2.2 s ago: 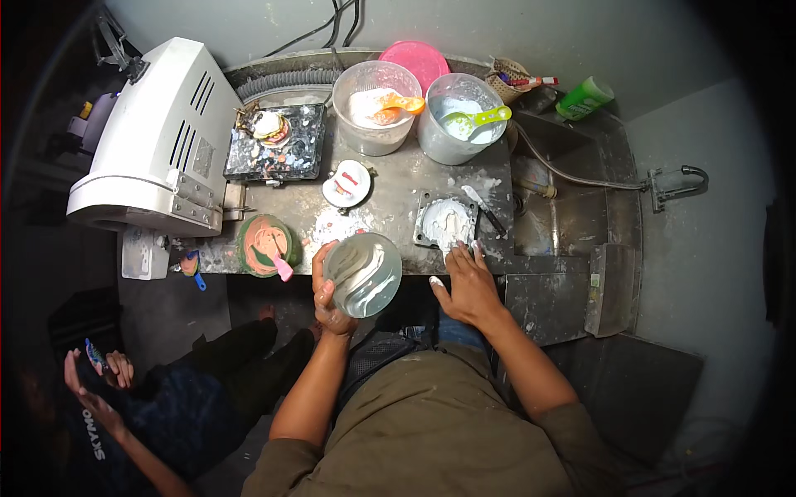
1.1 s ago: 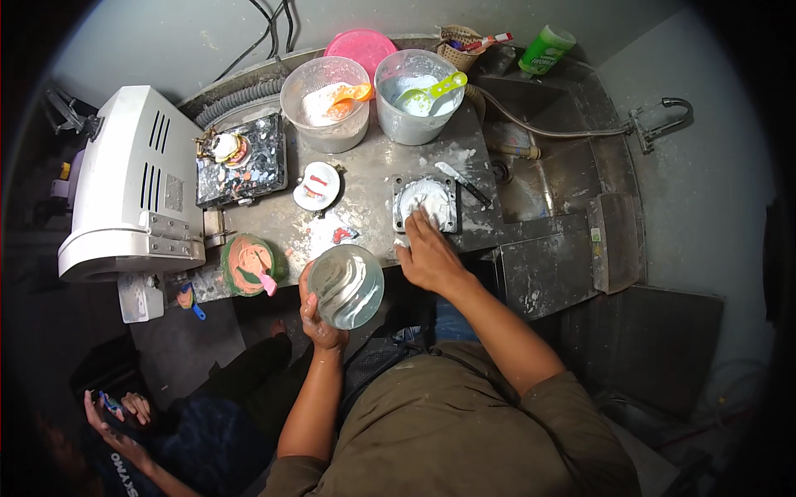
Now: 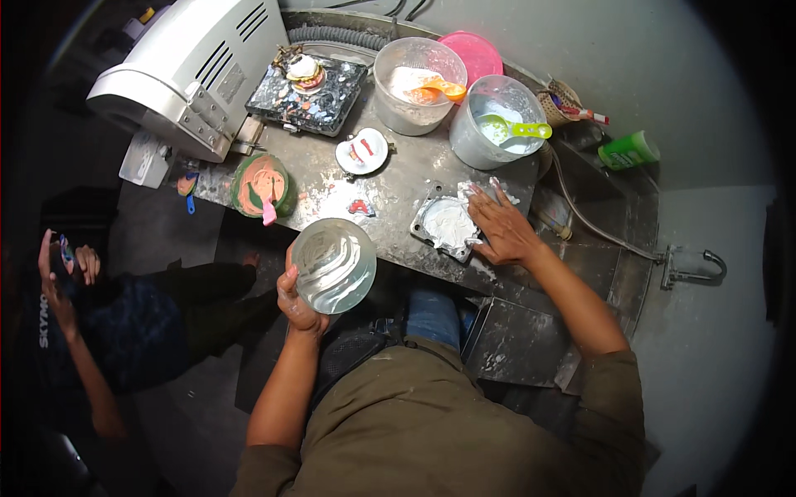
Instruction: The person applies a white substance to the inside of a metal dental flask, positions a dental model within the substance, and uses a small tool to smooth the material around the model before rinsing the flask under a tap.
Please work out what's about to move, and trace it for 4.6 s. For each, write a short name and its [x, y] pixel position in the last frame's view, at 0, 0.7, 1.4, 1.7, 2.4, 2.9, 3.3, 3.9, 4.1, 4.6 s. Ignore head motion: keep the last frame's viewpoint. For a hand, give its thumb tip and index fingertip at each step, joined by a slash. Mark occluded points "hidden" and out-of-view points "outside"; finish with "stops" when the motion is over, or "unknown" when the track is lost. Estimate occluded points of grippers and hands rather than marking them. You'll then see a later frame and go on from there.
translucent mixing bowl with plaster residue: [333, 265] [335, 252] [360, 227] [367, 209] [351, 242] [340, 263] [338, 258] [335, 231] [334, 219] [315, 217]
small dental model with red wax: [359, 207] [359, 207] [359, 207] [359, 207] [359, 207] [359, 207] [359, 207] [359, 207] [374, 209] [410, 213]
left hand: [285, 264]/[312, 238] [288, 249]/[317, 230] [360, 197]/[371, 183] [388, 217]/[371, 174] [320, 233]/[337, 198] [285, 276]/[300, 240] [258, 281]/[286, 246] [268, 234]/[295, 203] [277, 215]/[313, 200] [274, 226]/[310, 211]
right hand: [470, 248]/[465, 212] [436, 242]/[460, 219] [380, 261]/[376, 214] [423, 219]/[388, 218] [530, 212]/[485, 199] [469, 245]/[450, 214] [479, 244]/[465, 207] [469, 247]/[475, 210] [462, 237]/[476, 206] [373, 218]/[376, 210]

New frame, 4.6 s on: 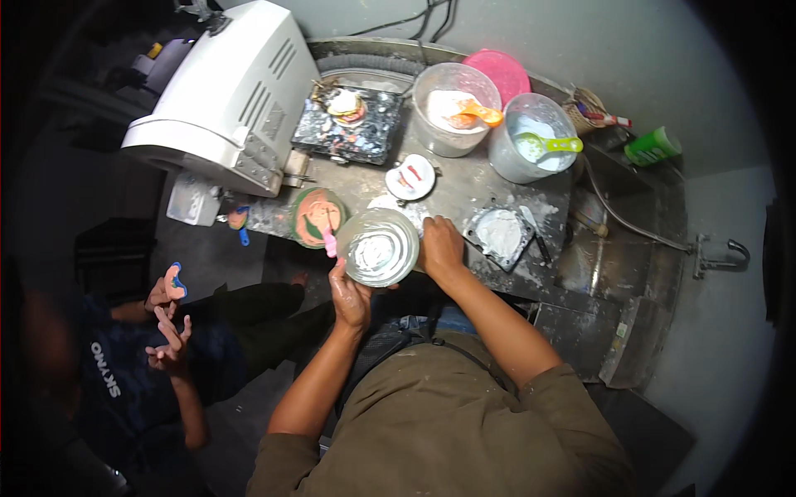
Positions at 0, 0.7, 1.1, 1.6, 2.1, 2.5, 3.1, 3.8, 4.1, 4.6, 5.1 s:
small dental model with red wax: [460, 232] [502, 234] [499, 233] [496, 232] [497, 235] [497, 235] [493, 234] [496, 235] stops
left hand: [336, 256]/[367, 238] [352, 250]/[377, 237] [351, 251]/[373, 237] [349, 248]/[366, 234] [341, 271]/[350, 261] [350, 317]/[351, 301] [474, 230]/[467, 208] [489, 214]/[469, 206] [487, 213]/[470, 204] [494, 205]/[471, 205] [481, 219]/[470, 203]
right hand: [423, 237]/[426, 230] [508, 245]/[526, 234] [504, 238]/[518, 227] [506, 242]/[516, 229] [517, 237]/[511, 207] [525, 257]/[511, 222] [500, 218]/[502, 184] [498, 221]/[512, 193] [505, 227]/[523, 205] [506, 214]/[524, 199] [508, 231]/[529, 208]

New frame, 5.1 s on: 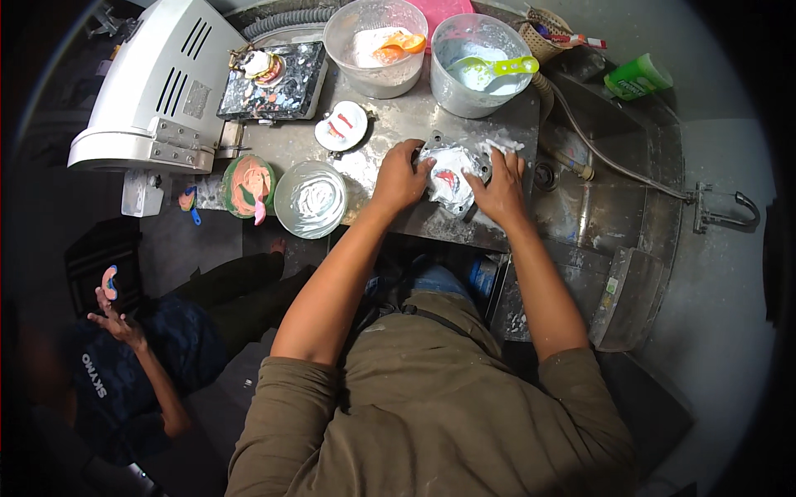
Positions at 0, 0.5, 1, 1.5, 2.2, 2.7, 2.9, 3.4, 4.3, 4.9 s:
left hand: [433, 162]/[420, 146] [442, 217]/[433, 174] [444, 218]/[441, 179] [448, 229]/[454, 206] [443, 198]/[448, 168] [447, 191]/[431, 145] [448, 194]/[437, 148] [445, 198]/[441, 157] [316, 238]/[315, 241] [315, 221]/[330, 213]
right hand: [467, 174]/[491, 147] [476, 201]/[506, 160] [475, 204]/[498, 165] [486, 209]/[505, 175] [480, 216]/[499, 185] [472, 202]/[489, 169] [479, 208]/[495, 181] [466, 224]/[491, 200] [331, 223]/[338, 188] [318, 207]/[329, 210]

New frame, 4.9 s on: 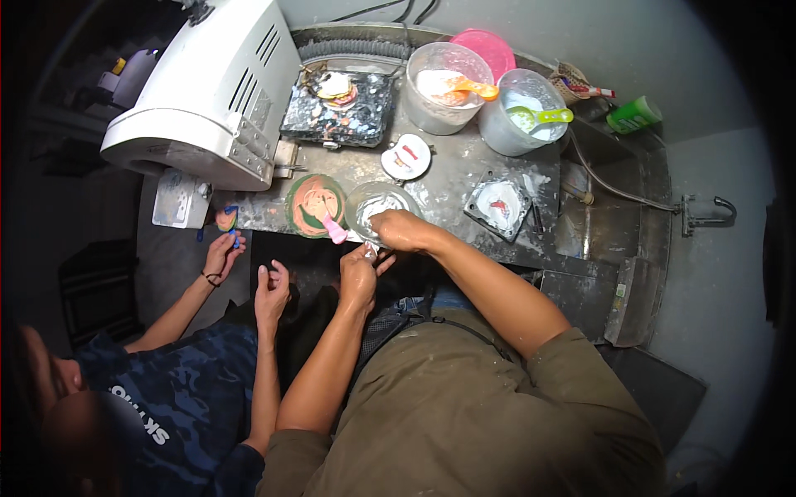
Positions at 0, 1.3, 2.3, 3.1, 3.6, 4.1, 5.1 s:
square metal dental flask with plaster: [499, 205] [500, 208] [508, 206] [493, 208] [496, 210] [512, 217] [517, 209]
left hand: [373, 245]/[386, 238] [482, 209]/[479, 199] [483, 197]/[473, 185] [463, 200]/[458, 180] [462, 217]/[460, 193] [476, 233]/[488, 191] [519, 225]/[513, 179]
right hand: [373, 232]/[380, 236] [482, 238]/[510, 222] [498, 236]/[507, 213] [508, 239]/[534, 208] [495, 258]/[522, 225] [504, 249]/[522, 216] [562, 234]/[537, 203]

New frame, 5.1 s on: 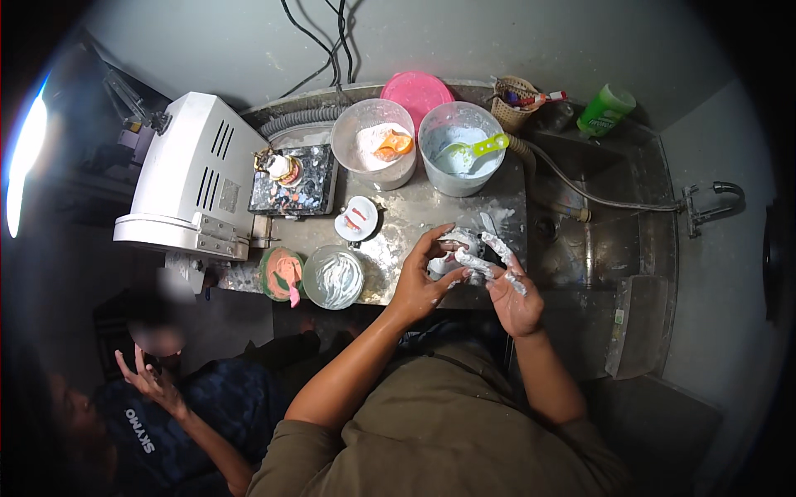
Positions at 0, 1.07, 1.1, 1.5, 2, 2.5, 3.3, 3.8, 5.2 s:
square metal dental flask with plaster: [459, 256] [469, 255] [469, 256] [476, 243] [459, 251] stops
left hand: [465, 272]/[452, 225] [461, 266]/[466, 238] [465, 265]/[471, 238] [461, 244]/[450, 213] [450, 251]/[441, 229] [450, 255]/[432, 245] [456, 285]/[476, 245] [441, 273]/[458, 230] [421, 284]/[415, 236]
right hand: [517, 272]/[491, 242] [526, 249]/[492, 236] [531, 249]/[499, 237] [510, 246]/[500, 218] [473, 275]/[478, 230] [470, 281]/[467, 248] [450, 306]/[482, 261] [459, 294]/[494, 265] [456, 301]/[479, 260]

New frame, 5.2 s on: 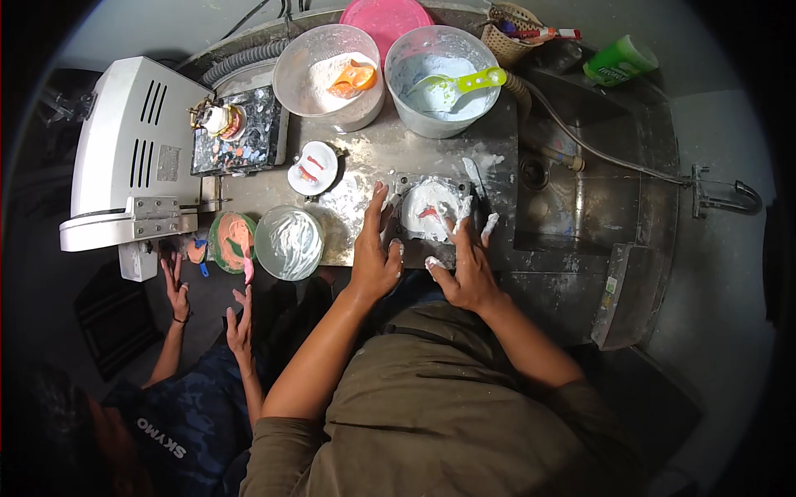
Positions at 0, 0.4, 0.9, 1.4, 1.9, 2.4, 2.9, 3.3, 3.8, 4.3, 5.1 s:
left hand: [392, 242]/[384, 188] [400, 240]/[390, 187] [398, 232]/[377, 183] [391, 240]/[385, 184] [405, 240]/[394, 180] [419, 243]/[409, 184] [419, 237]/[406, 179] [422, 249]/[400, 196] [423, 246]/[403, 188] [428, 231]/[397, 167] [432, 244]/[427, 210]
right hand: [434, 261]/[460, 214] [443, 258]/[474, 210] [420, 285]/[455, 240] [426, 254]/[450, 193] [442, 274]/[429, 229] [472, 264]/[476, 211] [489, 250]/[496, 202] [497, 240]/[505, 196] [529, 192]/[527, 166] [676, 198]/[667, 187] [704, 218]/[689, 200]

